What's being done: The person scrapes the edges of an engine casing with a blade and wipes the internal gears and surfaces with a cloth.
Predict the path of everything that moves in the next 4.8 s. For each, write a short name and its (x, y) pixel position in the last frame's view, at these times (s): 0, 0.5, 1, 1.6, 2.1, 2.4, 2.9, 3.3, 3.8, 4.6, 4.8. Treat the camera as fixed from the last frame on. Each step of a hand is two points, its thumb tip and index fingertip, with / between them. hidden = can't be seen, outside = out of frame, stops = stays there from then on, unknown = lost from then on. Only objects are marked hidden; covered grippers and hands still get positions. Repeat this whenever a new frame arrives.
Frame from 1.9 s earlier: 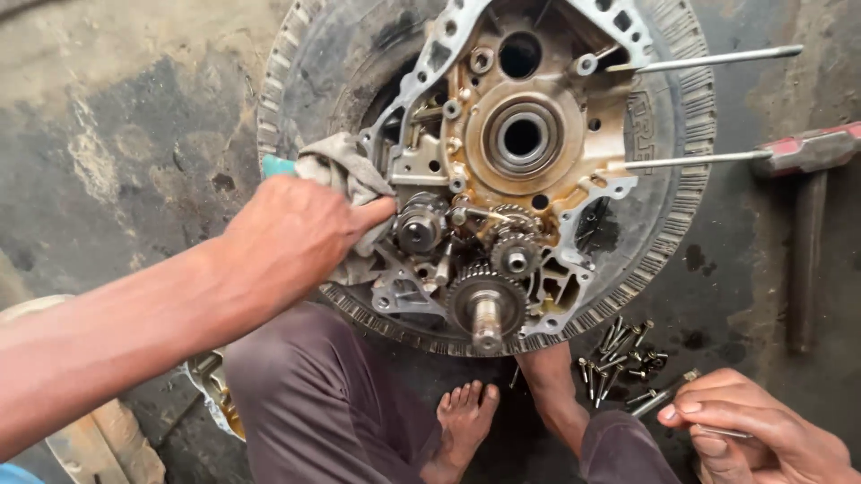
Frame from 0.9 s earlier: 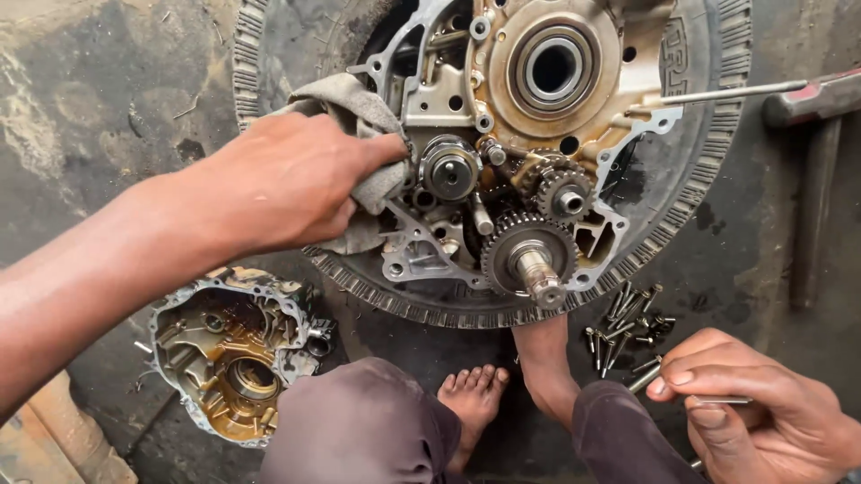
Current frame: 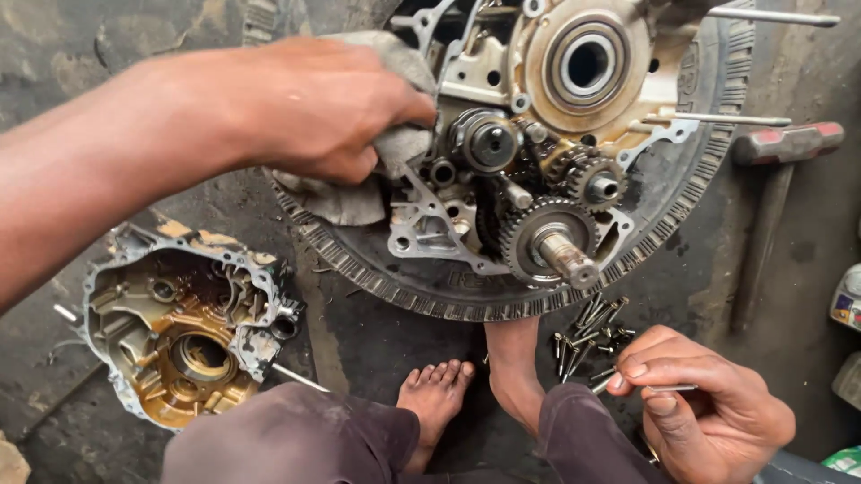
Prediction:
grey cloth rag: (377, 121) (307, 96) (403, 95) (378, 116) (390, 124) (398, 115) (260, 98) (301, 153) (336, 115) (480, 80) (465, 62)
blue hacksaw blade: (670, 389) (686, 356) (657, 322) (687, 313) (691, 333) (701, 365) (701, 387) (671, 305) (680, 313) (674, 310) (666, 307)
left hand: (359, 146)/(422, 117) (225, 148)/(312, 111) (388, 167)/(440, 109) (356, 179)/(402, 126) (354, 137)/(408, 124) (355, 136)/(378, 119) (236, 163)/(221, 65) (226, 188)/(262, 125) (262, 126)/(265, 110) (480, 201)/(469, 19) (507, 219)/(511, 18)
right hand: (656, 391)/(649, 366) (669, 356)/(662, 339) (638, 314)/(627, 302) (675, 308)/(661, 297) (679, 329)/(665, 315) (679, 362)/(668, 346) (681, 379)/(676, 363) (705, 272)/(689, 272) (709, 280)/(697, 280) (699, 280)/(688, 278) (687, 277)/(678, 271)

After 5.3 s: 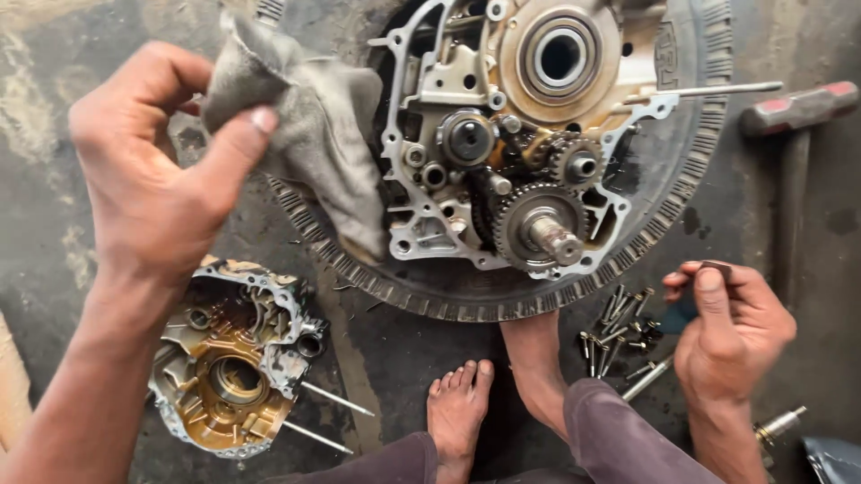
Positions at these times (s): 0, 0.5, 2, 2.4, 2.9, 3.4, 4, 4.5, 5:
grey cloth rag: (309, 128) (348, 110) (342, 92) (328, 94) (365, 107) (390, 124) (338, 87) (236, 118) (351, 65)
blue hacksaw blade: (682, 307) (670, 304) (668, 308) (670, 304) (663, 301) (689, 286) (659, 284) stops
left hand: (256, 111)/(237, 105) (353, 91)/(334, 90) (404, 161)/(408, 118) (415, 204)/(368, 151) (390, 225)/(377, 129) (401, 198)/(387, 119) (392, 167)/(376, 124) (133, 32)/(178, 75) outside
right hand: (707, 271)/(694, 273) (691, 272)/(680, 274) (693, 274)/(680, 276) (694, 270)/(681, 273) (685, 265)/(674, 268) (714, 243)/(721, 228) (726, 227)/(736, 216) (725, 232)/(724, 224) (710, 242)/(716, 226)

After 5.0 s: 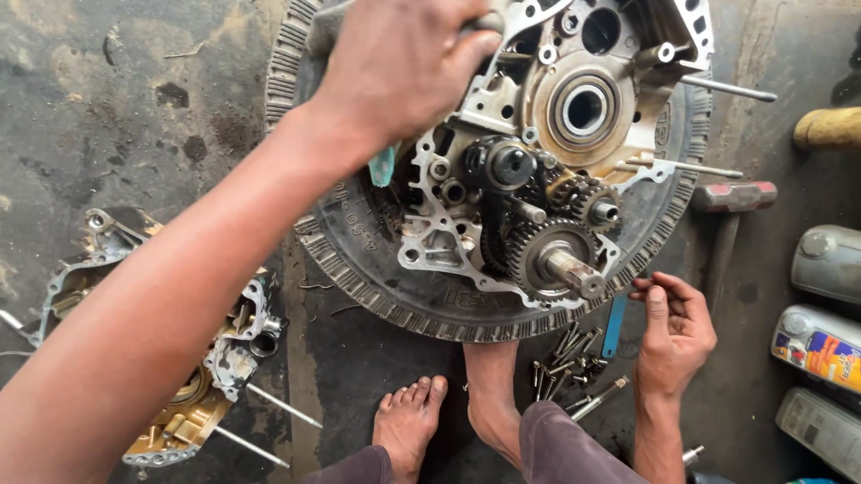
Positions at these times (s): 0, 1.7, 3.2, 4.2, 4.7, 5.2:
grey cloth rag: (397, 74) (394, 87) hidden hidden (604, 3) (502, 58)
left hand: (494, 35)/(493, 9) (447, 8)/(447, 13) (425, 395)/(431, 366) (411, 446)/(431, 371) (421, 417)/(433, 374) (425, 404)/(435, 371)
right hand: (654, 287)/(658, 275) (677, 304)/(686, 295) outside (512, 48)/(472, 34) (539, 39)/(501, 25) (485, 74)/(480, 51)

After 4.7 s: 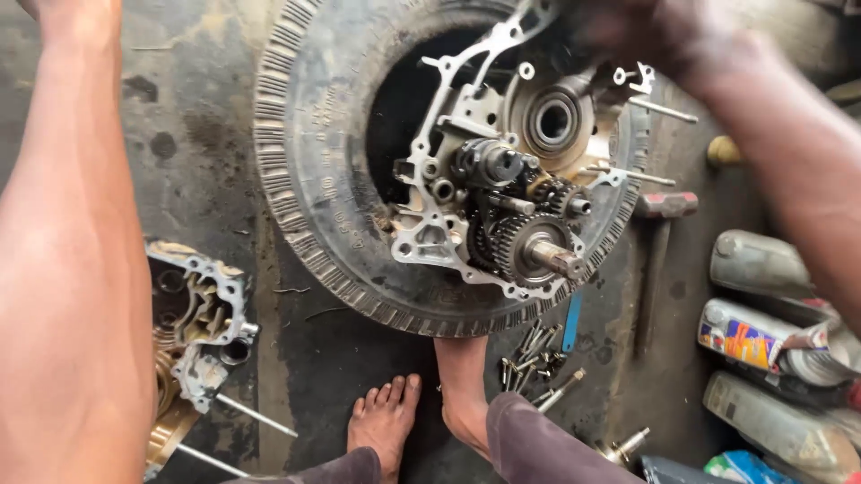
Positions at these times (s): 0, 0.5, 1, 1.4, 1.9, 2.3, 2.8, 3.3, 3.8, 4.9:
grey cloth rag: (605, 34) (523, 72) (526, 51) (522, 54) (523, 43) (530, 55) (524, 56) (538, 48) (510, 58) (518, 57)
left hand: (400, 416)/(412, 373) (404, 402)/(414, 369) (406, 405)/(415, 369) (405, 405)/(414, 365) (407, 399)/(414, 364) (406, 401)/(414, 364) (407, 404)/(413, 373) (403, 413)/(414, 360) (399, 395)/(410, 358) (402, 397)/(412, 361)
right hand: (546, 59)/(513, 42) (505, 85)/(503, 64) (540, 98)/(499, 72) (518, 76)/(511, 69) (503, 107)/(496, 77) (542, 108)/(496, 84) (500, 124)/(502, 89) (536, 78)/(524, 65) (500, 108)/(488, 77) (513, 102)/(490, 74)

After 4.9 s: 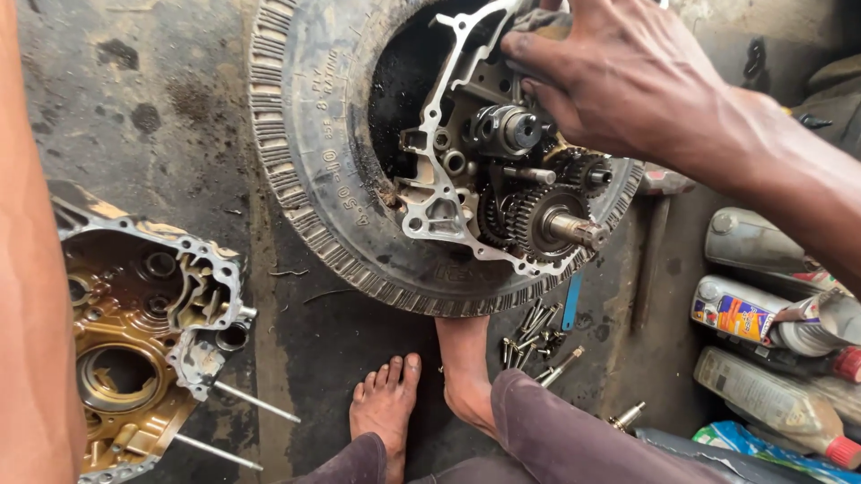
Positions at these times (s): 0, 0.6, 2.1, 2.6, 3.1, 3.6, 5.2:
grey cloth rag: (541, 30) (544, 67) (715, 5) (568, 56) (603, 86) (583, 77) outside
right hand: (533, 78)/(510, 47) (553, 94)/(535, 59) (726, 3)/outside (540, 79)/(531, 31) (566, 89)/(551, 44) (563, 81)/(542, 46) (586, 59)/(574, 27)

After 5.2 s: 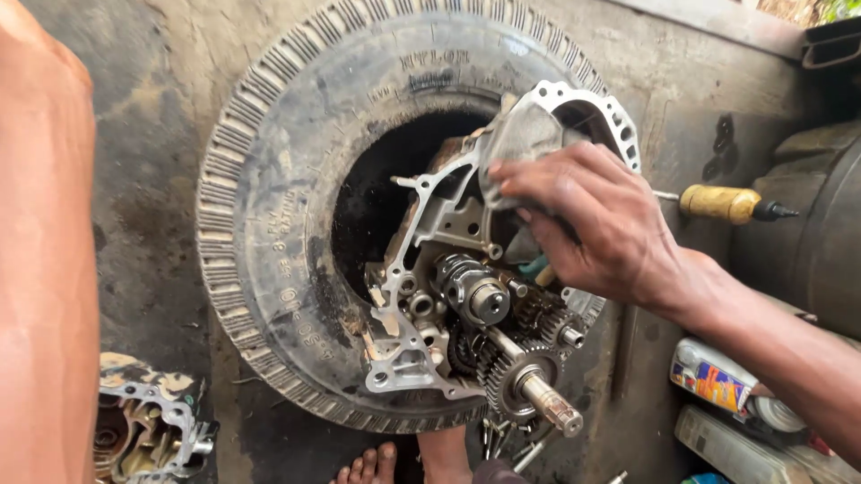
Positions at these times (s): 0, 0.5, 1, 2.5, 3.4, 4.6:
grey cloth rag: (527, 148) (524, 149) (557, 205) (513, 189) (510, 190) (545, 178)
right hand: (529, 209)/(512, 188) (507, 205)/(487, 154) (552, 167)/(555, 144) (479, 226)/(459, 212) (500, 215)/(470, 199) (497, 234)/(469, 211)

